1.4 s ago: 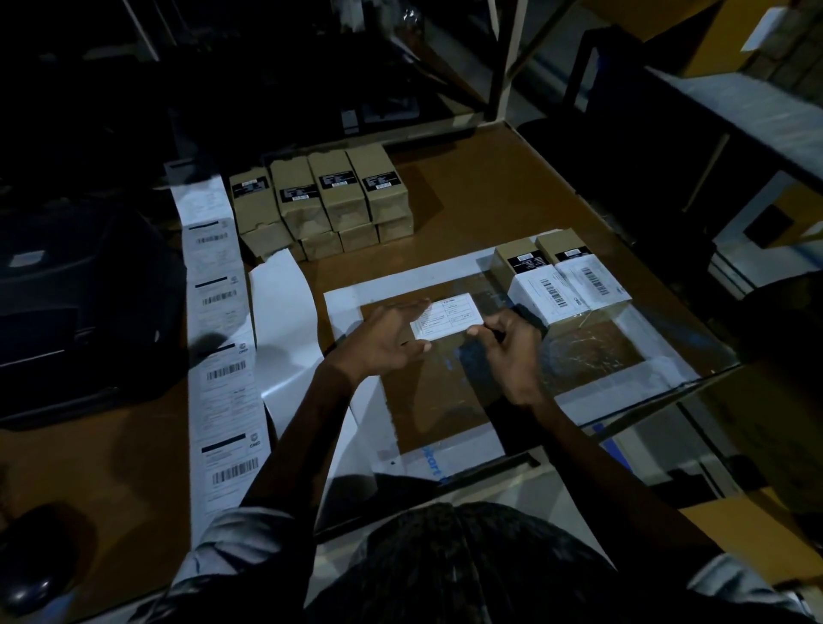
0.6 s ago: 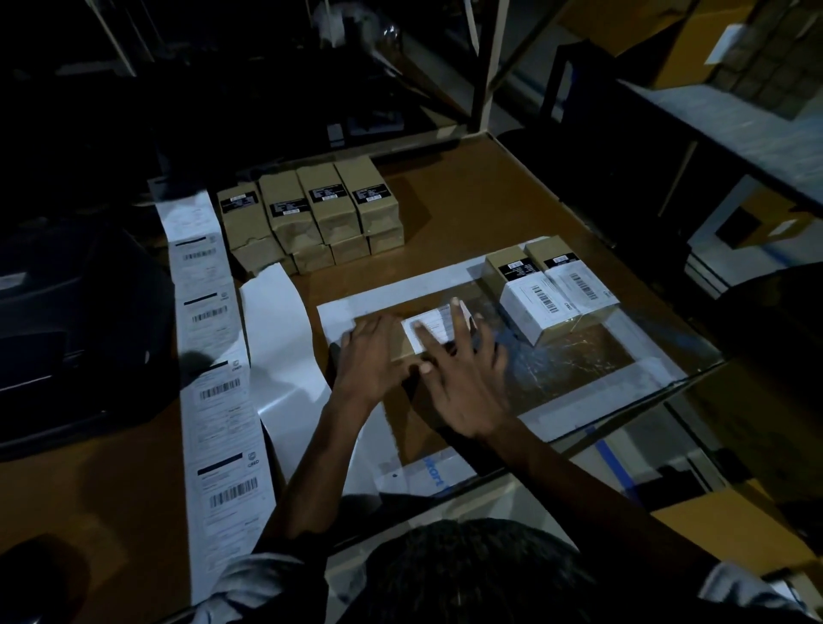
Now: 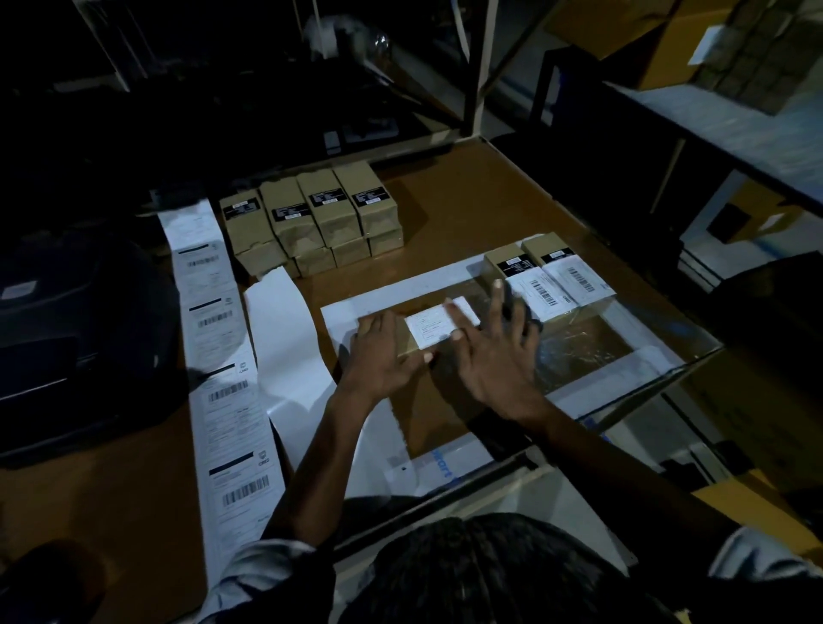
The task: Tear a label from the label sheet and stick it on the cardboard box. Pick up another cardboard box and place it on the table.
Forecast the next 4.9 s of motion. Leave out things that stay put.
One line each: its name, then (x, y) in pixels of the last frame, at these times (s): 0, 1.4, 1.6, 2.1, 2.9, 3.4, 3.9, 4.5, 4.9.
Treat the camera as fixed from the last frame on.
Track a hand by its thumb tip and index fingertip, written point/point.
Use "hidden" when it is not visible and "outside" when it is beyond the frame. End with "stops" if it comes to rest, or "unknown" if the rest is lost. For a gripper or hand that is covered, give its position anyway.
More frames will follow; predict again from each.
small cardboard box with white shipping label: (428, 332) (486, 304) (494, 298) (527, 289) stops
small cardboard box with white shipping label: (530, 286) (530, 286) (535, 283) (565, 274) stops
small cardboard box with white shipping label: (568, 273) (568, 273) (568, 273) (600, 262) stops
small cardboard box with black sticker: (368, 196) (368, 196) (368, 196) (368, 196) (368, 196) (368, 194) (365, 192) (386, 224) (402, 301)
left hand: (433, 351)/(405, 315) (487, 322)/(472, 296) (497, 315)/(486, 284) (529, 312)/(519, 277) (361, 326)/(356, 324) (334, 253)/(330, 214) (343, 237)/(342, 203) (395, 296)/(373, 241) (425, 335)/(392, 284)
right hand: (455, 328)/(453, 294) (500, 344)/(529, 317) (505, 339)/(534, 317) (542, 328)/(567, 309) (420, 340)/(416, 340) (374, 234)/(396, 205) (361, 221)/(377, 203) (381, 228)/(405, 235) (405, 288)/(420, 295)

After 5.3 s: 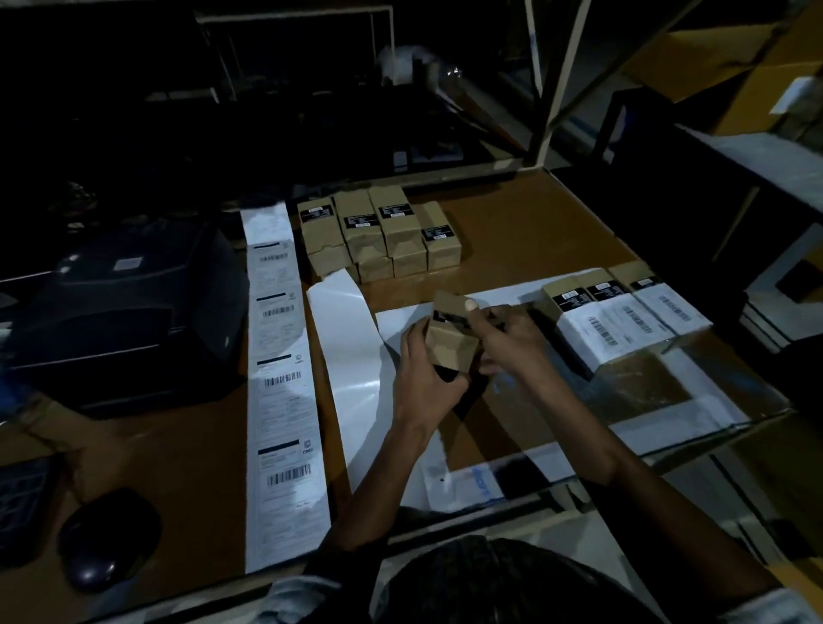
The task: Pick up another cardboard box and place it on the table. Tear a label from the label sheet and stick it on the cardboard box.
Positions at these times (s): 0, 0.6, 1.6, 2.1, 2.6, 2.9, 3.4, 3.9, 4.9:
small cardboard box with black sticker: (453, 332) (496, 354) (500, 360) (478, 363) (411, 396) stops
white barcode shipping label: (288, 491) (288, 491) (288, 491) (288, 491) (288, 491) (288, 492) (320, 468) (318, 487) (316, 488)
long strip of barcode labels: (279, 364) (279, 364) (279, 364) (279, 364) (279, 364) (275, 361) (287, 349) (291, 358) (292, 358)
left hand: (472, 371)/(434, 320) (494, 390)/(464, 340) (447, 397)/(435, 391) (360, 393)/(343, 371) (280, 439)/(283, 424) (274, 437)/(278, 426) (250, 421)/(240, 411) (242, 445)/(251, 412) (267, 425)/(260, 413)
right hand: (466, 300)/(471, 319) (515, 325)/(513, 324) (509, 367)/(527, 361) (427, 380)/(456, 337) (311, 435)/(328, 416) (279, 437)/(292, 426) (321, 421)/(317, 415) (271, 462)/(266, 424) (283, 448)/(279, 441)

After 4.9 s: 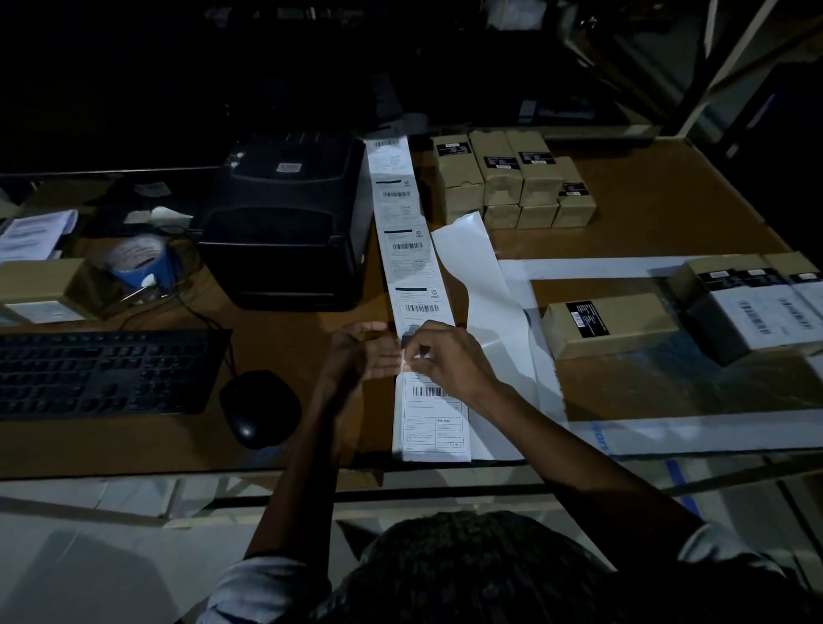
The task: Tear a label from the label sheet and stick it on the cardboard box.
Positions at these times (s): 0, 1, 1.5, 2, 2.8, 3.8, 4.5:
white barcode shipping label: (433, 409) (433, 407) (429, 410) (426, 412) (427, 408) (537, 271) (534, 362)
long strip of barcode labels: (413, 288) (412, 287) (412, 288) (411, 289) (412, 288) (408, 254) (435, 272)

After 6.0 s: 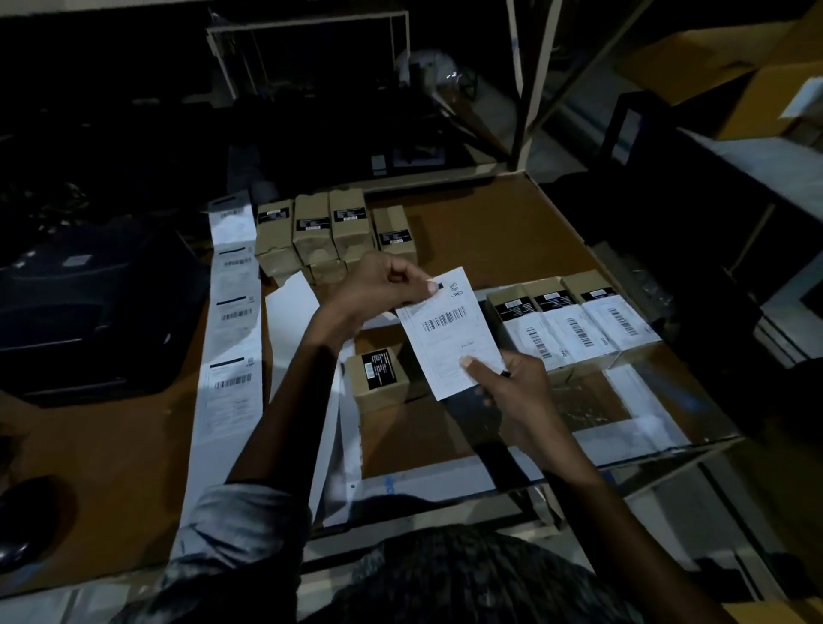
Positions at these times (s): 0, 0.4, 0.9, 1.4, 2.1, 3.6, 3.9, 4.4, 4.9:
white barcode shipping label: (449, 333) (416, 364) (430, 362) (428, 362) (429, 366) stops
left hand: (435, 287)/(432, 289) (413, 319)/(411, 317) (418, 324)/(414, 328) (420, 324)/(416, 327) (421, 326)/(415, 329) (424, 330)/(417, 331) (425, 332)/(417, 332) (427, 335)/(420, 337) (424, 337)/(387, 308)
right hand: (464, 361)/(467, 355) (430, 376)/(428, 396) (441, 377)/(440, 386) (431, 380)/(437, 390) (437, 377)/(439, 388) (437, 378)/(439, 388) (437, 378)/(439, 387) (434, 380)/(438, 389) (436, 377)/(446, 397)

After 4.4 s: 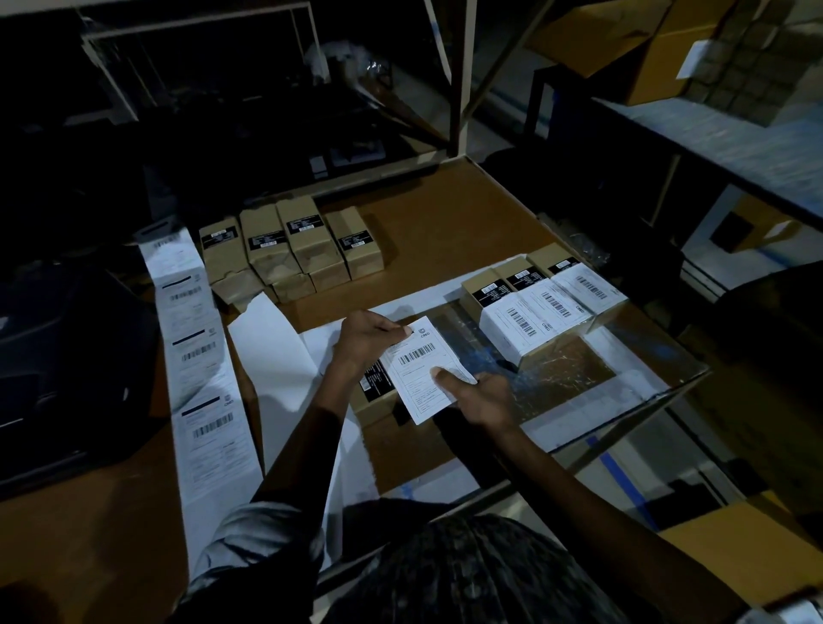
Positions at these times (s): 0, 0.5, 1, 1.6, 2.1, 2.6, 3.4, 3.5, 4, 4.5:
small cardboard box with black sticker: (385, 380) (385, 380) (389, 364) (379, 356) (379, 360) (377, 365) (410, 360) (422, 356) (428, 353) (414, 358)
white barcode shipping label: (424, 369) (422, 370) (410, 365) (405, 360) (410, 364) (411, 369) (419, 369) (422, 369) (425, 377) (426, 376)
left hand: (413, 334)/(406, 338) (412, 338)/(365, 314) (375, 351)/(352, 332) (363, 353)/(352, 332) (360, 352)/(351, 333) (362, 351)/(352, 333) (375, 341)/(368, 334) (392, 333)/(384, 332) (389, 352)/(378, 341) (389, 341)/(390, 354)
right hand: (431, 379)/(436, 386) (432, 375)/(444, 392) (405, 369)/(422, 332) (393, 381)/(392, 341) (409, 368)/(408, 335) (424, 349)/(429, 320) (439, 353)/(439, 321) (435, 349)/(436, 317) (417, 340)/(407, 334) (417, 328)/(415, 330)

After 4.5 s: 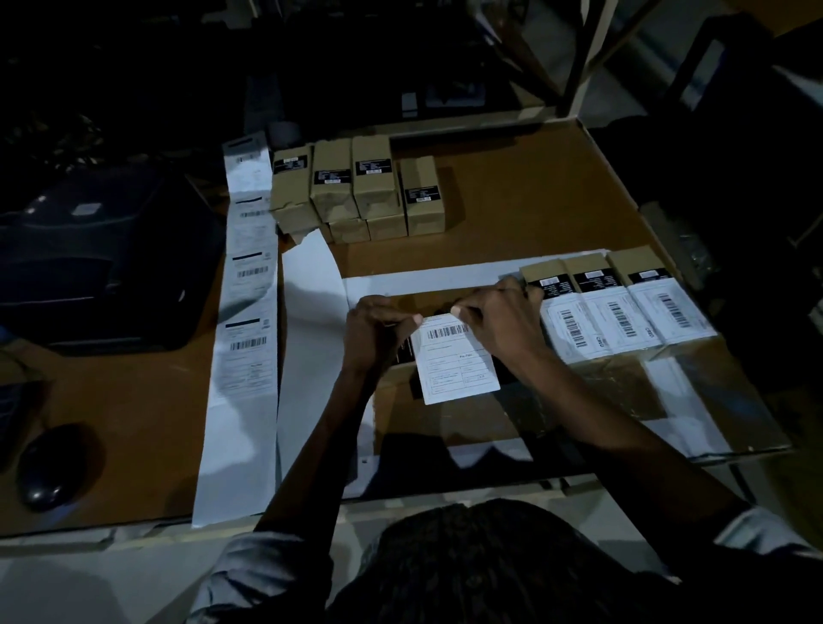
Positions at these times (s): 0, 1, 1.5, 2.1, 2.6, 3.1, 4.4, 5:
white barcode shipping label: (453, 356) (455, 355) (456, 356) (455, 357) (456, 355) (446, 307) (448, 333) (450, 332)
left hand: (424, 312)/(421, 324) (413, 314)/(414, 330) (413, 313)/(409, 324) (410, 321)/(405, 320) (413, 378)/(407, 330) (411, 335)/(406, 303) (435, 356)/(438, 313) (429, 355)/(422, 328)
right hand: (457, 305)/(455, 306) (463, 308)/(460, 308) (459, 318)/(448, 314) (476, 309)/(466, 303) (483, 369)/(480, 323) (477, 327)/(487, 322) (461, 362)/(456, 314) (473, 354)/(471, 325)

